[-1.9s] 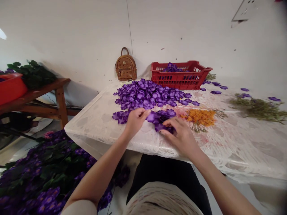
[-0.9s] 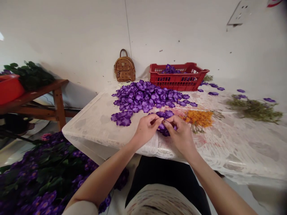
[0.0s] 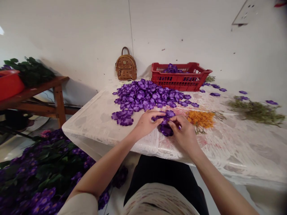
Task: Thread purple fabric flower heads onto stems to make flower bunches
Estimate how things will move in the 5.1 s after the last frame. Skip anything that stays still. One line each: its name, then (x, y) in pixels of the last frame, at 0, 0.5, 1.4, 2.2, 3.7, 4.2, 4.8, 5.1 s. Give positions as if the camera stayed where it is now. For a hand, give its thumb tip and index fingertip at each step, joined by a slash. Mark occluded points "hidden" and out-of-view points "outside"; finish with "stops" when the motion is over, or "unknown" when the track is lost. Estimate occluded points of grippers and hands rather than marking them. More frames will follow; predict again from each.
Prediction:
purple fabric flower head: (158, 118) (164, 120) (163, 112) hidden hidden hidden hidden hidden
purple fabric flower head: hidden hidden hidden (127, 116) (167, 121) (170, 123) (171, 128) (169, 127)
left hand: (162, 119)/(166, 116) (163, 116)/(163, 118) (160, 110)/(156, 119) (131, 118)/(130, 111) (171, 125)/(172, 119) (170, 121)/(168, 120) (169, 123)/(170, 124) (169, 122)/(168, 123)
right hand: (171, 122)/(170, 124) (173, 122)/(171, 121) (170, 114)/(171, 122) (164, 127)/(164, 126) (172, 118)/(172, 126) (171, 121)/(172, 123) (173, 121)/(174, 125) (171, 122)/(170, 121)

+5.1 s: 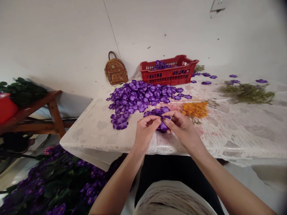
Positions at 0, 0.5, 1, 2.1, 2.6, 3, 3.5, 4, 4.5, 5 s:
left hand: (162, 119)/(161, 120) (163, 120)/(162, 120) (163, 121)/(162, 122) (164, 123)/(164, 123) (164, 123)/(165, 122) (164, 123)/(164, 123) (164, 122)/(164, 124) (164, 124)/(164, 123) (156, 119)/(156, 120) (161, 121)/(161, 120)
right hand: (163, 119)/(163, 118) (165, 118)/(165, 121) (165, 120)/(165, 123) (166, 121)/(166, 123) (167, 120)/(167, 123) (167, 120)/(167, 123) (166, 120)/(167, 124) (165, 122)/(166, 125) (173, 116)/(177, 117) (164, 120)/(166, 124)

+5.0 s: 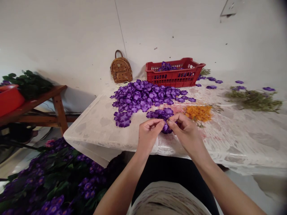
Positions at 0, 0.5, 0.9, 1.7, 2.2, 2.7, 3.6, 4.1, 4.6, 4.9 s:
purple fabric flower head: (165, 127) (166, 127) (166, 127) (166, 127) (163, 123) (158, 120) hidden hidden hidden hidden
purple fabric flower head: hidden hidden hidden hidden hidden hidden hidden (148, 116) (154, 122) (160, 126)
left hand: (165, 122)/(165, 121) (165, 122)/(165, 122) (166, 123)/(166, 123) (164, 122)/(165, 124) (159, 120)/(161, 122) (152, 115)/(149, 116) (124, 114)/(118, 106) (147, 115)/(146, 122) (152, 125)/(154, 121) (155, 127)/(161, 124)
right hand: (168, 120)/(169, 125) (168, 120)/(170, 125) (169, 121)/(171, 125) (169, 121)/(173, 122) (172, 120)/(172, 123) (167, 119)/(167, 122) (166, 119)/(164, 116) (173, 116)/(170, 113) (169, 128)/(162, 125) (167, 125)/(164, 127)

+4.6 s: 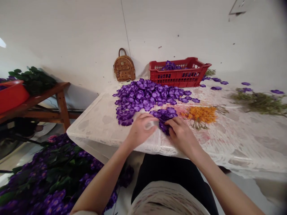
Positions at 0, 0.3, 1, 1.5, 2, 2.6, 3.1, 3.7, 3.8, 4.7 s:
stem sprig with purple flowers: (165, 120) (166, 118) (167, 121) (170, 123) stops
purple fabric flower head: (157, 122) (162, 126) (165, 122) (164, 116) hidden hidden hidden hidden hidden hidden
purple fabric flower head: hidden hidden hidden hidden (130, 114) (165, 116) (168, 124) (169, 126) stops
left hand: (154, 125)/(157, 121) (158, 127)/(164, 124) (163, 121)/(163, 122) (160, 116)/(157, 122) (131, 112)/(129, 117) (167, 120)/(168, 115) (169, 121)/(169, 120) (168, 123)/(169, 123) stops
right hand: (171, 128)/(164, 125) (169, 125)/(166, 127) (169, 121)/(168, 123) (173, 116)/(176, 119) (175, 117)/(174, 118) (172, 121)/(169, 122) (172, 119)/(171, 120) (171, 120)/(170, 122) stops

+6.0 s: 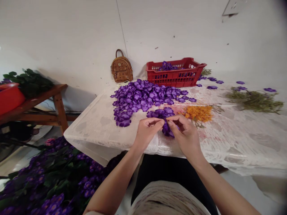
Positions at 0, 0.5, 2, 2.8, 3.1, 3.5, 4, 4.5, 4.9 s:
purple fabric flower head: (165, 126) (162, 127) (151, 117) hidden hidden hidden hidden hidden hidden
purple fabric flower head: hidden hidden hidden (128, 115) (155, 115) (169, 116) (169, 112) (160, 112) hidden
left hand: (165, 121)/(165, 122) (161, 121)/(161, 123) (149, 117)/(144, 120) (127, 114)/(128, 111) (151, 118)/(153, 116) (171, 120)/(174, 118) (170, 112)/(169, 112) (158, 111)/(156, 114) (140, 114)/(141, 107)
right hand: (169, 121)/(166, 122) (164, 122)/(162, 123) (173, 115)/(172, 118) (174, 124)/(171, 125) (173, 133)/(171, 133) (178, 122)/(176, 123) (172, 109)/(173, 115) (176, 113)/(177, 114) (178, 127)/(176, 127)

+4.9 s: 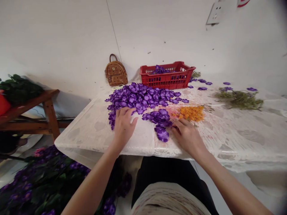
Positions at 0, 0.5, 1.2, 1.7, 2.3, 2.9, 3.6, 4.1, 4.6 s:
purple fabric flower head: hidden hidden hidden (161, 119) (162, 118) (164, 123) (164, 124) (166, 125) (166, 125)
left hand: (135, 117)/(136, 110) (170, 119)/(166, 121) (131, 116)/(130, 109) (160, 115)/(160, 119) (162, 117)/(161, 120) (163, 117)/(164, 118) (164, 118)/(164, 120) stops
right hand: (173, 128)/(171, 128) (171, 121)/(173, 124) (166, 132)/(167, 133) (167, 119)/(167, 120) (164, 118)/(164, 118) (166, 118)/(163, 117) (166, 118)/(166, 121) stops

